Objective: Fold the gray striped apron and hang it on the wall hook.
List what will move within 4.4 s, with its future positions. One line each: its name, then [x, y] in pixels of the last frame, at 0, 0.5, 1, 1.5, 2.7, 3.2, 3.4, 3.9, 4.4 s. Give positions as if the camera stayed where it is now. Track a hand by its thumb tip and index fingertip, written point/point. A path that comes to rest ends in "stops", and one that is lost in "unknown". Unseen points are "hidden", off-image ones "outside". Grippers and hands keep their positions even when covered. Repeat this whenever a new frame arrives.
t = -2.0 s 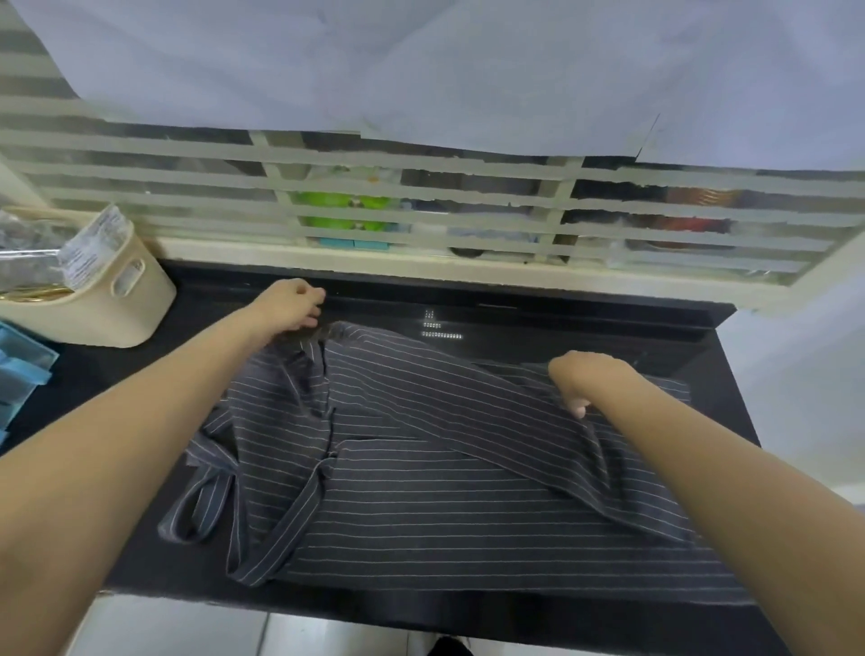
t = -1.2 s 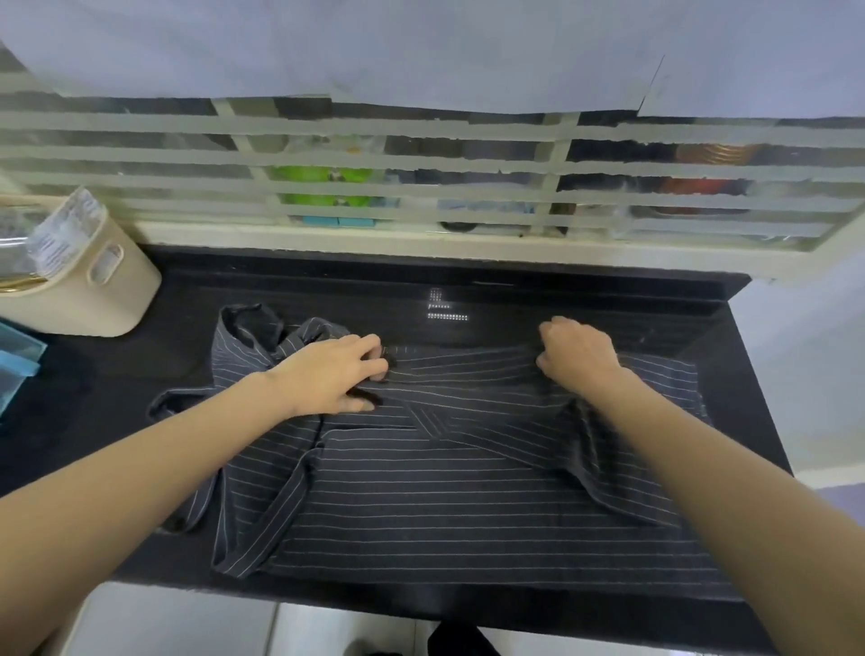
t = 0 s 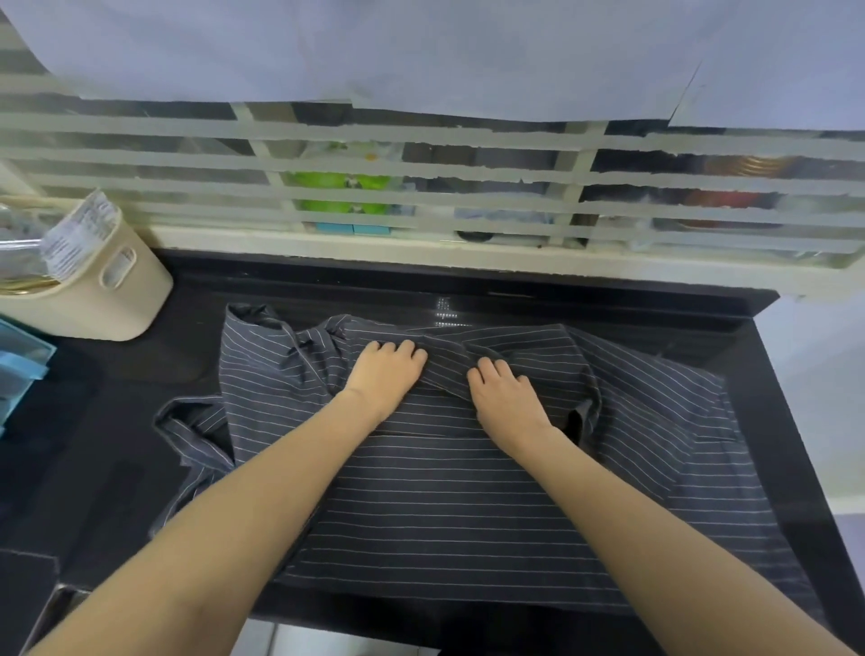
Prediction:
gray striped apron: [453, 453] [462, 454] [478, 465] [483, 456] [468, 424] [428, 450] [439, 452] [425, 482] [381, 474]
left hand: [403, 371]/[420, 343] [374, 405]/[373, 399] [434, 423]/[449, 398] [460, 339]/[469, 310] [269, 360]/[272, 346] [293, 364]/[316, 313] [333, 424]/[360, 397] [326, 484]/[315, 457] [153, 439]/[122, 435]
right hand: [478, 402]/[470, 366] [539, 418]/[518, 376] [696, 358]/[683, 327] [598, 373]/[615, 347] [290, 364]/[281, 371] [453, 287]/[447, 298] [474, 355]/[476, 372] [362, 433]/[366, 423] [228, 376]/[253, 353]

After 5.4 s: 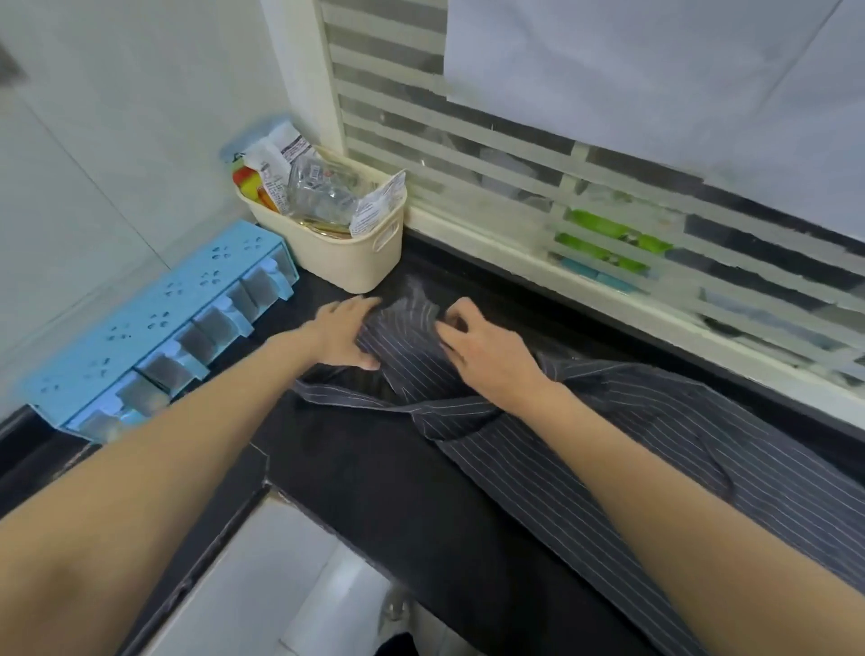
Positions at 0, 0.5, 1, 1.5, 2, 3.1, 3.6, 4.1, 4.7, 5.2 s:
gray striped apron: [568, 480] [580, 464] [569, 475] [532, 451] [568, 458] [524, 448] [558, 450] [615, 465] [593, 470] [613, 468]
left hand: [378, 365]/[371, 302] [401, 290]/[396, 303] [430, 362]/[456, 320] [448, 381]/[473, 346] [424, 291]/[445, 262] [452, 336]/[478, 321] [532, 394]/[579, 369] [536, 394]/[540, 384] [575, 365]/[599, 334] [579, 337]/[577, 320]
right hand: [442, 346]/[437, 328] [544, 356]/[569, 282] [534, 396]/[537, 355] [473, 244]/[473, 246] [473, 366]/[457, 344] [534, 412]/[522, 368] [691, 555]/[711, 468] outside [745, 458]/[762, 404] [806, 437]/[803, 428]

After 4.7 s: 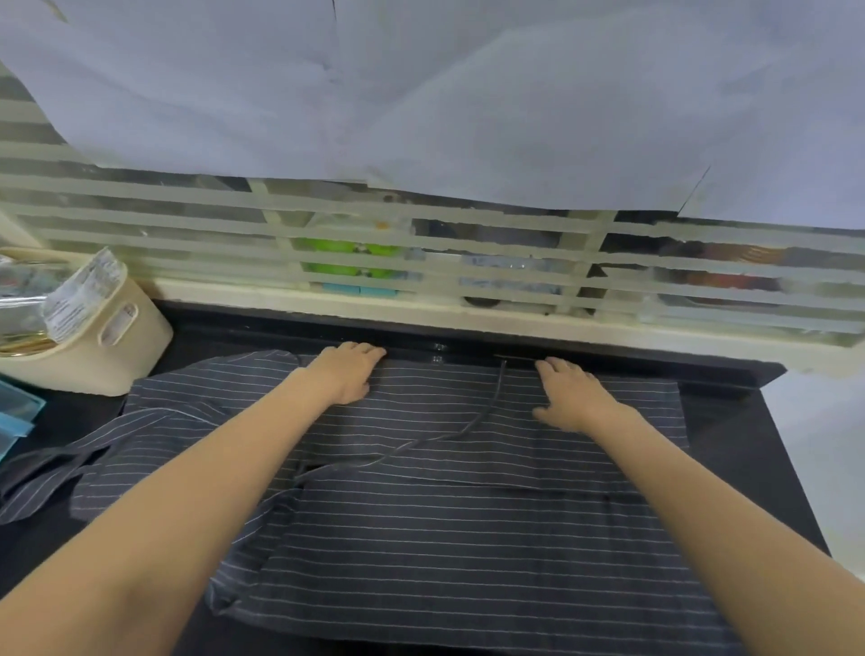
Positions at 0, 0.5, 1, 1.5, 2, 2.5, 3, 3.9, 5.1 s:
gray striped apron: [412, 480] [423, 473] [403, 499] [395, 476] [401, 456] [347, 484] [413, 491] [405, 556] [400, 590]
left hand: [368, 383]/[386, 343] [355, 358]/[351, 341] [322, 563]/[332, 519] [287, 489]/[296, 453] [287, 477]/[307, 450] [441, 479]/[442, 441] [499, 497]/[454, 461] outside outside
right hand: [529, 412]/[534, 355] [565, 373]/[561, 367] [606, 533]/[588, 513] [592, 545]/[571, 505] [597, 536]/[577, 486] [511, 570]/[536, 553] [628, 588]/[559, 490] [592, 567]/[579, 599] [504, 545]/[490, 531]

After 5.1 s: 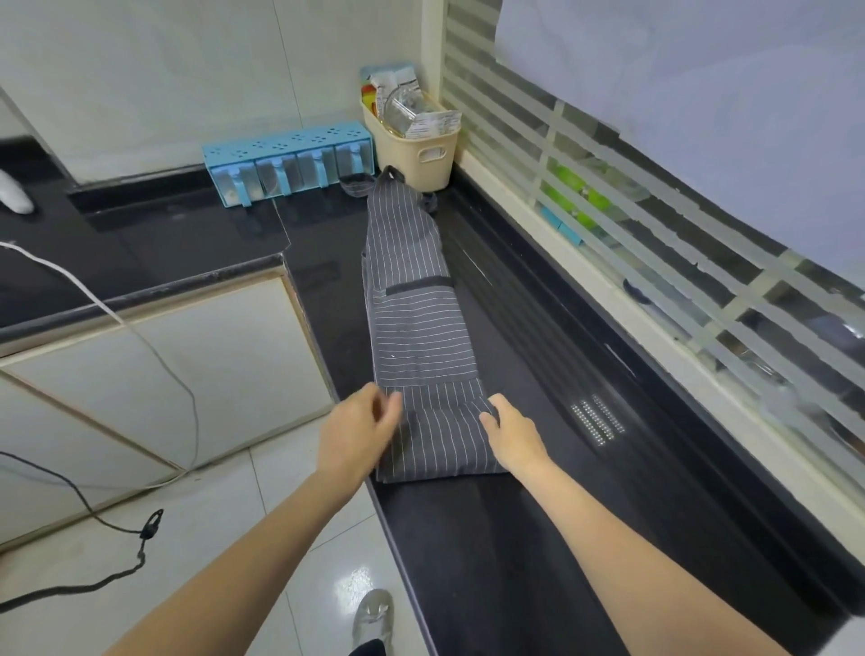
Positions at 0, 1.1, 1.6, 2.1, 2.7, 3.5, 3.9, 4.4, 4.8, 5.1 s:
gray striped apron: [419, 345] [404, 317] [397, 310] [393, 284] [388, 282] [395, 270] [397, 260] [394, 279] [396, 273] [397, 270]
left hand: [395, 389]/[384, 417] [370, 373]/[366, 396] [394, 423]/[388, 397] [362, 337]/[363, 340] [366, 367]/[379, 313] [371, 278]/[365, 251] [365, 289]/[388, 282] [379, 233]/[368, 249] [406, 241]/[426, 238] [408, 227]/[419, 227]
right hand: [485, 410]/[485, 405] [462, 361]/[470, 377] [413, 411]/[417, 348] [439, 336]/[447, 326] [399, 358]/[409, 328] [417, 293]/[437, 303] [407, 311]/[406, 281] [424, 243]/[450, 271] [397, 214]/[438, 216] [399, 233]/[434, 230]

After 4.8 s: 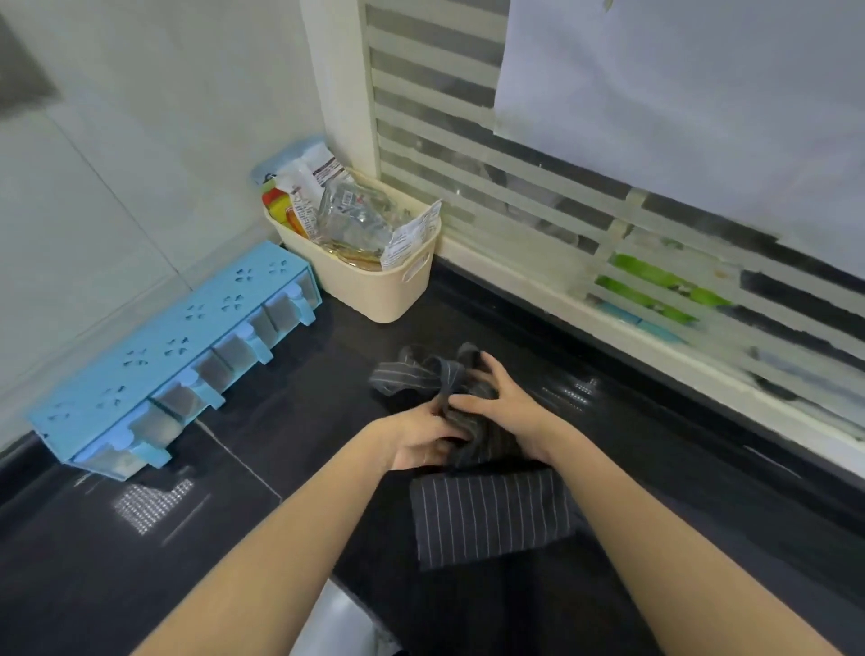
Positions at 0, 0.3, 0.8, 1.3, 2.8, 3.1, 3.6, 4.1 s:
gray striped apron: [484, 487] [487, 485] [478, 467] [474, 454] [494, 472] [497, 479] [505, 463] [514, 455]
left hand: [474, 432]/[487, 404] [464, 408]/[474, 396] [419, 381]/[427, 358] [411, 378]/[400, 370] [469, 467]/[470, 426] [466, 464]/[477, 440] [470, 457]/[469, 425] [487, 449]/[494, 427]
right hand: [444, 399]/[475, 356] [470, 434]/[484, 382] [497, 426]/[492, 395] [499, 404]/[518, 369] [472, 397]/[493, 377] [452, 344]/[458, 319] [553, 343]/[528, 312] [575, 394]/[559, 365]

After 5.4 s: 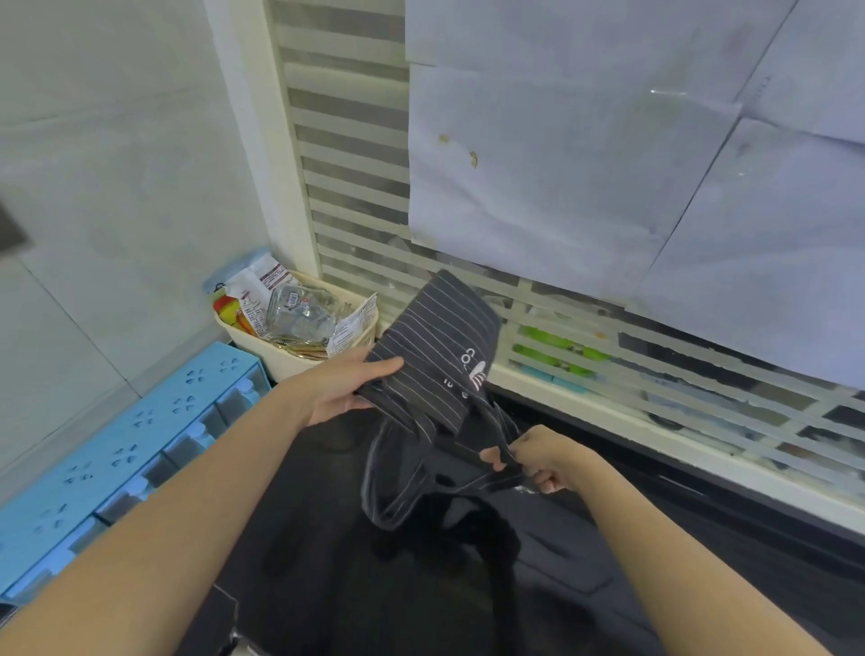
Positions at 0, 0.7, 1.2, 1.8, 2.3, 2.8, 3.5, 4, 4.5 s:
gray striped apron: [435, 354] [442, 363] [445, 369] [404, 355] [413, 316] [372, 306] [376, 298] [389, 315] [421, 330]
left hand: [405, 363]/[415, 352] [425, 372]/[435, 367] [449, 377]/[464, 381] [391, 334]/[417, 342] [452, 329]/[462, 319] [415, 322]/[376, 313] [413, 294]/[380, 297] [423, 328]/[412, 324] [433, 348]/[448, 348]
right hand: [480, 451]/[496, 478] [447, 342]/[437, 353] [474, 335]/[440, 365] [499, 332]/[483, 353] [435, 429]/[438, 403] [443, 347]/[436, 343] [440, 365]/[437, 359] [439, 316]/[428, 320] [504, 303]/[520, 322]

